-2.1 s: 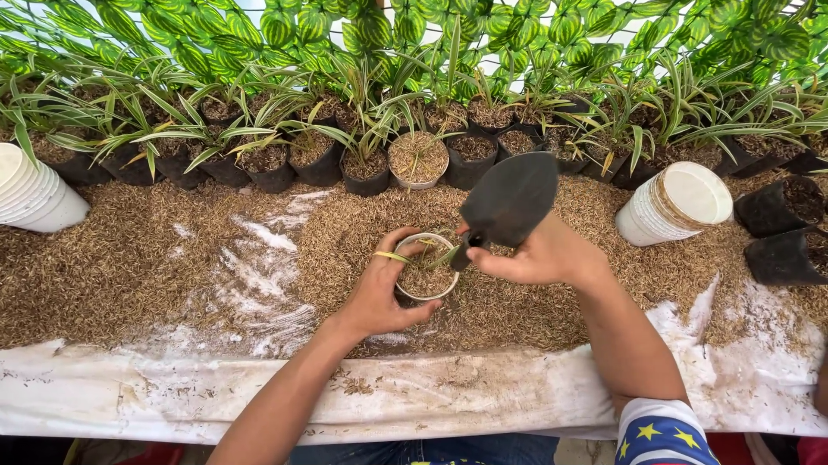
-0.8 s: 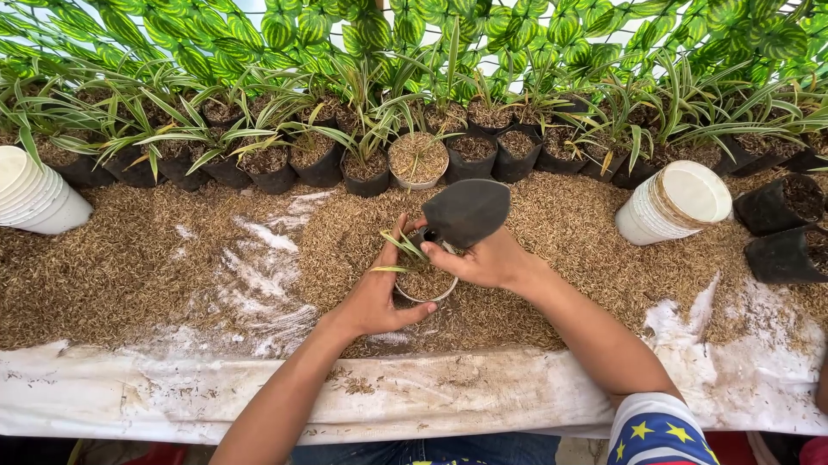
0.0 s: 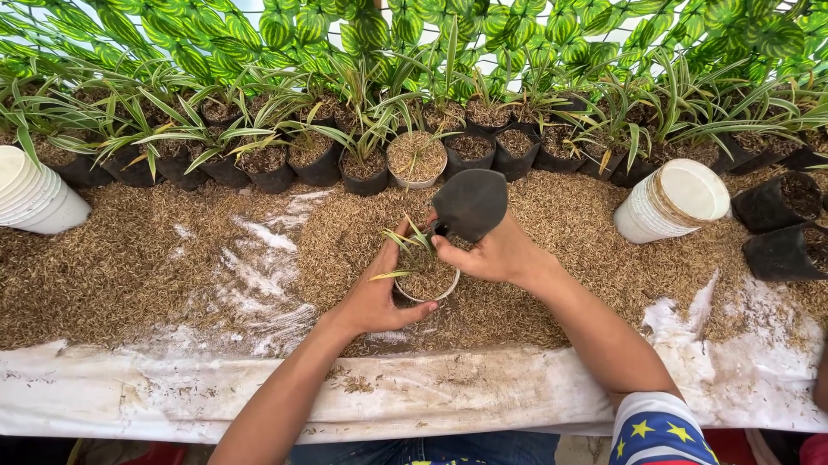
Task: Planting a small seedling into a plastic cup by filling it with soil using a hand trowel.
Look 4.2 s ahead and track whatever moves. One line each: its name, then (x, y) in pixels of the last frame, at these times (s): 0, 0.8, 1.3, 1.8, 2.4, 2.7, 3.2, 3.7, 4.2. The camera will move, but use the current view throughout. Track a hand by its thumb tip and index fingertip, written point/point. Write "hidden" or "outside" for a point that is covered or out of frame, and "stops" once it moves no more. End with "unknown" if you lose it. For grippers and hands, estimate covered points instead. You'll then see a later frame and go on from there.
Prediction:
black hand trowel: (463, 213) (465, 209) (460, 205) (470, 202) (462, 204) (464, 206) (511, 187) (463, 205) (458, 209)
left hand: (439, 311)/(408, 220) (438, 314)/(412, 218) (435, 306)/(407, 215) (437, 302)/(414, 216) (442, 307)/(405, 218) (439, 310)/(408, 222) (441, 311)/(433, 256) (441, 329)/(425, 245) (446, 327)/(415, 233)
right hand: (435, 239)/(430, 225) (434, 238)/(429, 224) (435, 239)/(432, 225) (438, 234)/(432, 219) (432, 234)/(427, 222) (433, 238)/(427, 224) (464, 206)/(457, 185) (434, 242)/(435, 230) (424, 242)/(422, 229)

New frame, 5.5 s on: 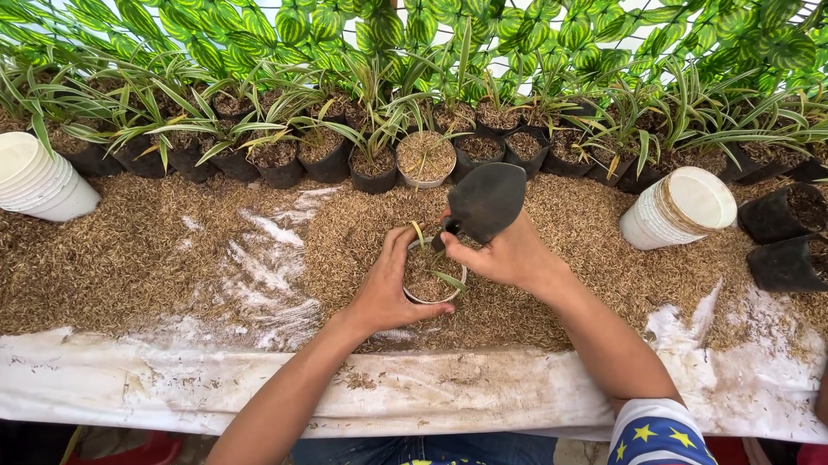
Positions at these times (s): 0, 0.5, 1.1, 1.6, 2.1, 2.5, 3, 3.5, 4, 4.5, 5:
black hand trowel: (479, 211) (472, 203) (476, 204) (469, 205) (468, 208) (470, 208) (478, 158) (504, 227) (480, 249) (473, 230) (432, 238)
white plastic cup with seedling: (433, 271) (429, 270) (433, 272) (432, 273) (435, 276) (435, 273) (431, 269) (437, 299) (438, 307) (439, 309) (440, 301)
left hand: (449, 316)/(422, 230) (446, 309)/(419, 222) (444, 315)/(423, 227) (451, 313)/(424, 226) (441, 324)/(427, 227) (453, 320)/(429, 229) (449, 311)/(422, 229) (438, 355)/(446, 258) (436, 357)/(450, 278) (431, 360)/(452, 283) (436, 350)/(446, 275)
right hand: (441, 232)/(450, 223) (438, 235)/(442, 224) (441, 234)/(441, 214) (440, 239)/(440, 224) (437, 241)/(442, 228) (439, 239)/(435, 219) (463, 215)/(469, 210) (537, 249)/(535, 238) (511, 261)/(513, 261) (509, 248)/(508, 246) (457, 259)/(454, 250)

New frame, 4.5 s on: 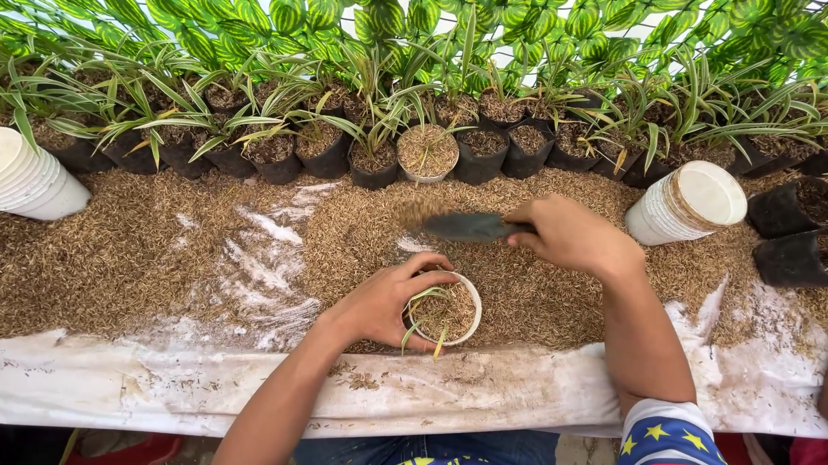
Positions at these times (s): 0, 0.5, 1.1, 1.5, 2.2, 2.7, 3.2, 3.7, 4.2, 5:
black hand trowel: (479, 227) (436, 234) (515, 211) (490, 222) (504, 221) (492, 216) (504, 211) (452, 220) (480, 207) (488, 214)
white plastic cup with seedling: (444, 309) (445, 300) (433, 266) (435, 267) stops
left hand: (436, 360)/(456, 282) (441, 350)/(450, 273) (445, 310)/(433, 235) (459, 310)/(424, 220) (454, 304)/(437, 220) (455, 308)/(413, 210) (448, 311)/(425, 217) (445, 316)/(432, 231) (453, 317)/(430, 234) (444, 311)/(433, 234)
right hand: (515, 246)/(514, 243) (461, 256)/(458, 247) (544, 223)/(538, 204) (529, 231)/(523, 207) (541, 223)/(533, 206) (523, 213)/(518, 201) (540, 221)/(538, 205) (479, 241)/(476, 232) (516, 212)/(509, 194) (524, 222)/(517, 197)

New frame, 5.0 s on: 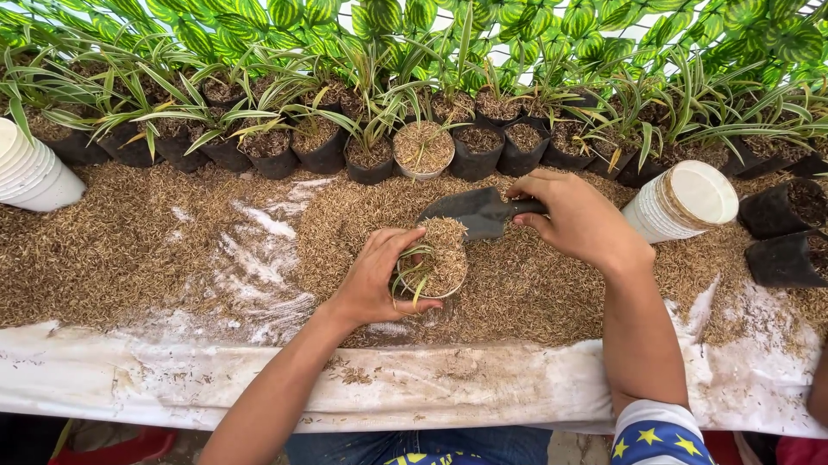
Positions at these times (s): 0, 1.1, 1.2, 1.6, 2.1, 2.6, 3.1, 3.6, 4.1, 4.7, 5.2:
black hand trowel: (481, 212) (464, 220) (463, 216) (467, 221) (463, 213) (484, 199) (480, 218) (438, 219) (488, 203) (522, 219) (513, 221)
left hand: (437, 308)/(427, 231) (444, 315)/(401, 206) (443, 316)/(402, 209) (446, 308)/(407, 222) (448, 307)/(407, 230) (450, 313)/(406, 216) (447, 318)/(419, 220) (444, 319)/(429, 230) (453, 317)/(444, 237) (453, 310)/(459, 252) (450, 308)/(452, 280)
right hand: (517, 220)/(510, 195) (497, 227)/(490, 206) (498, 222)/(492, 203) (505, 236)/(502, 221) (499, 223)/(494, 209) (519, 209)/(516, 190) (514, 242)/(513, 234) (466, 238)/(459, 227) (527, 210)/(520, 197) (560, 222)/(547, 206) (549, 224)/(537, 202)

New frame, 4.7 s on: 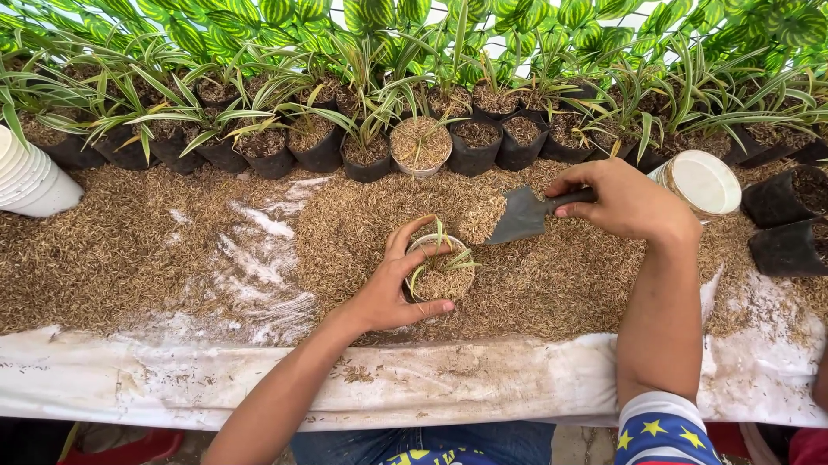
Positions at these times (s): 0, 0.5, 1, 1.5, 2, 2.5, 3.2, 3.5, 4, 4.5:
black hand trowel: (521, 213) (512, 215) (488, 213) (496, 210) (487, 221) (482, 230) (507, 226) (476, 217) (444, 209) (406, 256)
white plastic cup with seedling: (440, 270) (439, 271) (439, 271) (439, 271) (441, 273) (440, 274) (440, 270) (440, 272) (443, 282) (449, 329)
left hand: (453, 307)/(458, 248) (450, 305)/(451, 276) (450, 293)/(447, 274) (455, 304)/(448, 277) (455, 305)/(453, 272) (456, 308)/(436, 224) (457, 315)/(434, 225) (454, 316)/(441, 238) (449, 332)/(449, 241) (439, 376)/(466, 291)
right hand: (559, 216)/(546, 200) (548, 218)/(536, 196) (520, 214)/(518, 196) (531, 209)/(529, 194) (523, 217)/(515, 206) (518, 220)/(511, 212) (546, 234)/(544, 229) (516, 241)/(514, 238) (478, 221)/(472, 216) (438, 257)/(435, 258)

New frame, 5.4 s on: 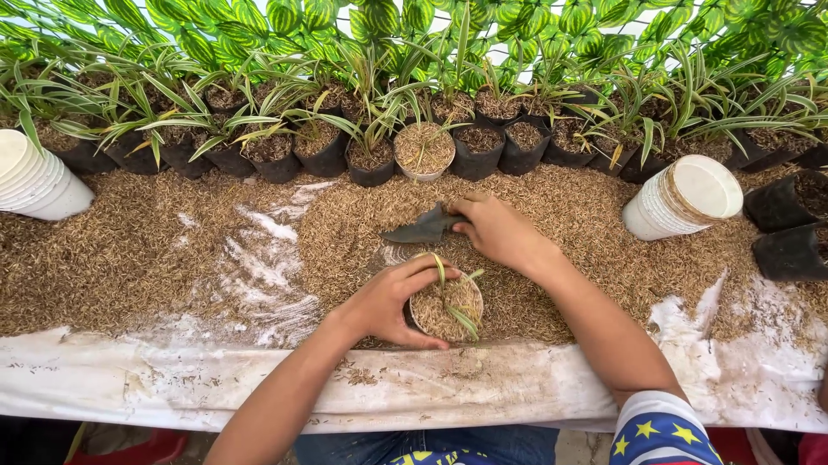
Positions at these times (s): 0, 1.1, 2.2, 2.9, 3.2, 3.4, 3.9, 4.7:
black hand trowel: (431, 227) (483, 215) (464, 212) (455, 217) (456, 228) (455, 227) (482, 211) (462, 209)
white plastic cup with seedling: (445, 305) (436, 275) (436, 276) (436, 276) (435, 277) (436, 275) (436, 274) (431, 271)
left hand: (446, 355)/(460, 278) (441, 285)/(441, 274) (459, 316)/(429, 217) (449, 313)/(420, 221) (448, 312)/(418, 222) (445, 311)/(418, 224) (448, 311)/(431, 224) (449, 311)/(416, 220)
right hand: (461, 232)/(456, 221) (516, 210)/(511, 200) (497, 212)/(494, 199) (487, 213)/(480, 202) (489, 219)/(480, 208) (486, 219)/(475, 207) (521, 209)/(517, 202) (493, 211)/(487, 197)

